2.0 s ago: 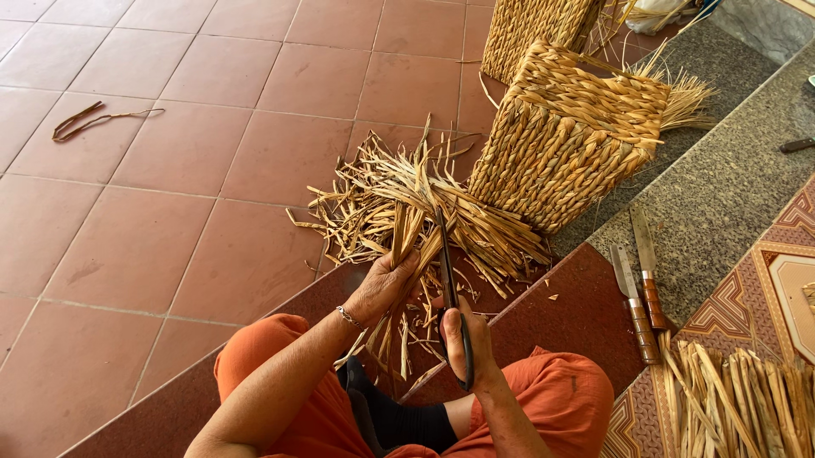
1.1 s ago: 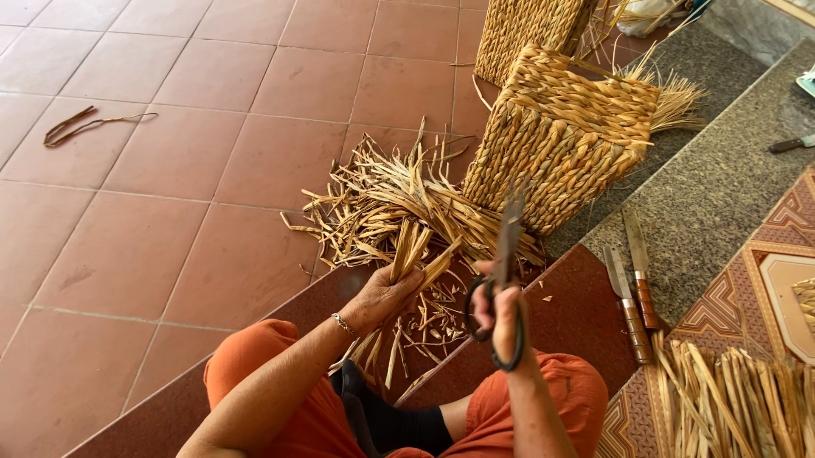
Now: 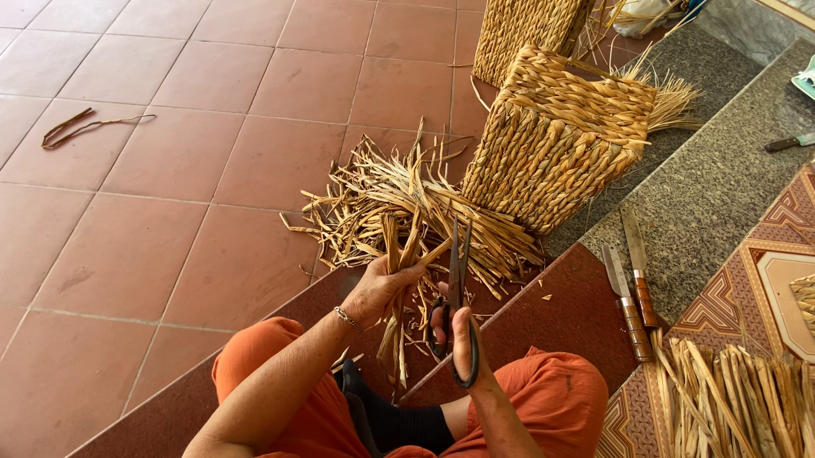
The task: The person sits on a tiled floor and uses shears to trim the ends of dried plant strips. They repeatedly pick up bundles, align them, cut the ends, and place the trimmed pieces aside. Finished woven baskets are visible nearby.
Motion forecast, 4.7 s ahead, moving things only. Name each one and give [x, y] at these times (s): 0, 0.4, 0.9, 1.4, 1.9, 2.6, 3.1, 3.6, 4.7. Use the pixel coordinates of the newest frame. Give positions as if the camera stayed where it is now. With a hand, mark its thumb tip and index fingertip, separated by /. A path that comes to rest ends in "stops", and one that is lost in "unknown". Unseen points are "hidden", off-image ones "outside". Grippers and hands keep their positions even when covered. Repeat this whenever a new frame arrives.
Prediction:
black-handled shears: [456, 303] [452, 303] [439, 322] [462, 308] [454, 307] [453, 307] [454, 305] [454, 310] [464, 308]
left hand: [421, 267]/[421, 270] [413, 256]/[414, 276] [428, 271]/[430, 268] [418, 255]/[415, 229] [423, 265]/[424, 271] [429, 272]/[433, 281] [429, 272]/[431, 284] [428, 269]/[431, 280] [439, 279]/[414, 242]
right hand: [467, 309]/[443, 287] [464, 314]/[440, 286] [464, 322]/[419, 303] [472, 328]/[451, 287] [460, 322]/[445, 289] [455, 316]/[439, 306] [461, 324]/[443, 291] [459, 329]/[442, 300] [453, 319]/[460, 288]

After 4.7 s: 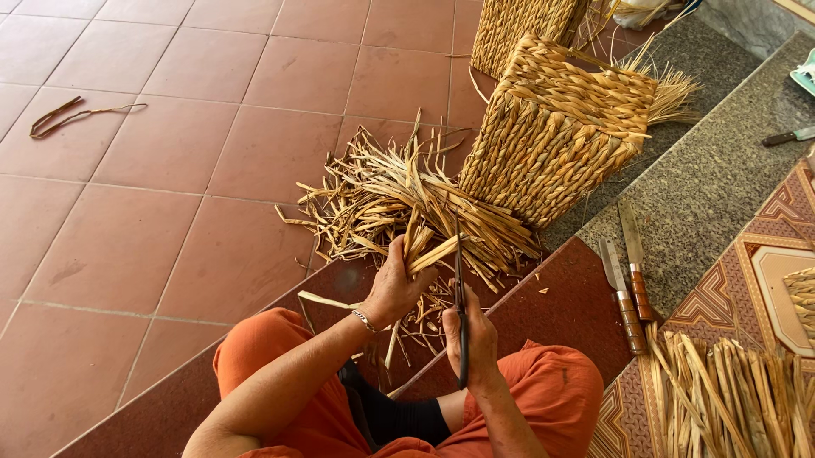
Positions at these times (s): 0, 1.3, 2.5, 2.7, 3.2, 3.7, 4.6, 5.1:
black-handled shears: [461, 302] [459, 303] [460, 310] [456, 309] [458, 307] [541, 271] [540, 312] [540, 312]
small bundle of dried plant strips: [410, 270] [411, 273] [411, 292] [411, 290] [412, 291] [379, 248] [409, 268] [417, 266]
left hand: [436, 273]/[411, 235] [436, 273]/[438, 275] [432, 294]/[442, 257] [433, 292]/[443, 257] [432, 295]/[441, 271] [406, 247]/[407, 222] [433, 274]/[424, 263] [438, 261]/[435, 251]
right hand: [450, 313]/[457, 282] [462, 312]/[444, 305] [448, 324]/[464, 279] [444, 326]/[460, 282] [447, 320]/[455, 292] [524, 276]/[550, 272] [518, 238]/[518, 212] [477, 225]/[445, 196]

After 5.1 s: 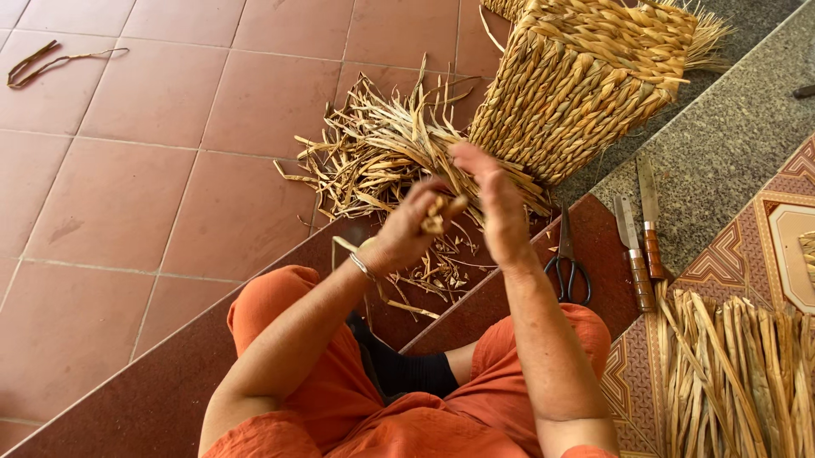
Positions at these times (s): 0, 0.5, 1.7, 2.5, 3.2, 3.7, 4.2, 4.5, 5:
black-handled shears: [565, 258] [565, 258] [565, 258] [564, 256] [586, 243] [574, 218] [590, 225] [581, 244] [591, 234]
small bundle of dried plant strips: [427, 223] [367, 158] [515, 219] [426, 177] [430, 173] [438, 196] [419, 182] [408, 181] [411, 183]
left hand: [448, 218]/[445, 207] [364, 97]/[353, 81] [455, 247]/[459, 175] [429, 187]/[436, 189] [420, 184]/[422, 177] [431, 209]/[428, 190] [413, 188]/[418, 195] [401, 175]/[420, 200] [400, 176]/[417, 207]
right hand: [497, 178]/[460, 147] [384, 245]/[379, 212] [455, 219]/[449, 220] [553, 267]/[573, 249] [580, 268]/[546, 225] [551, 236]/[544, 197] [559, 226]/[554, 208] [551, 240]/[581, 237] [566, 223]/[564, 218]

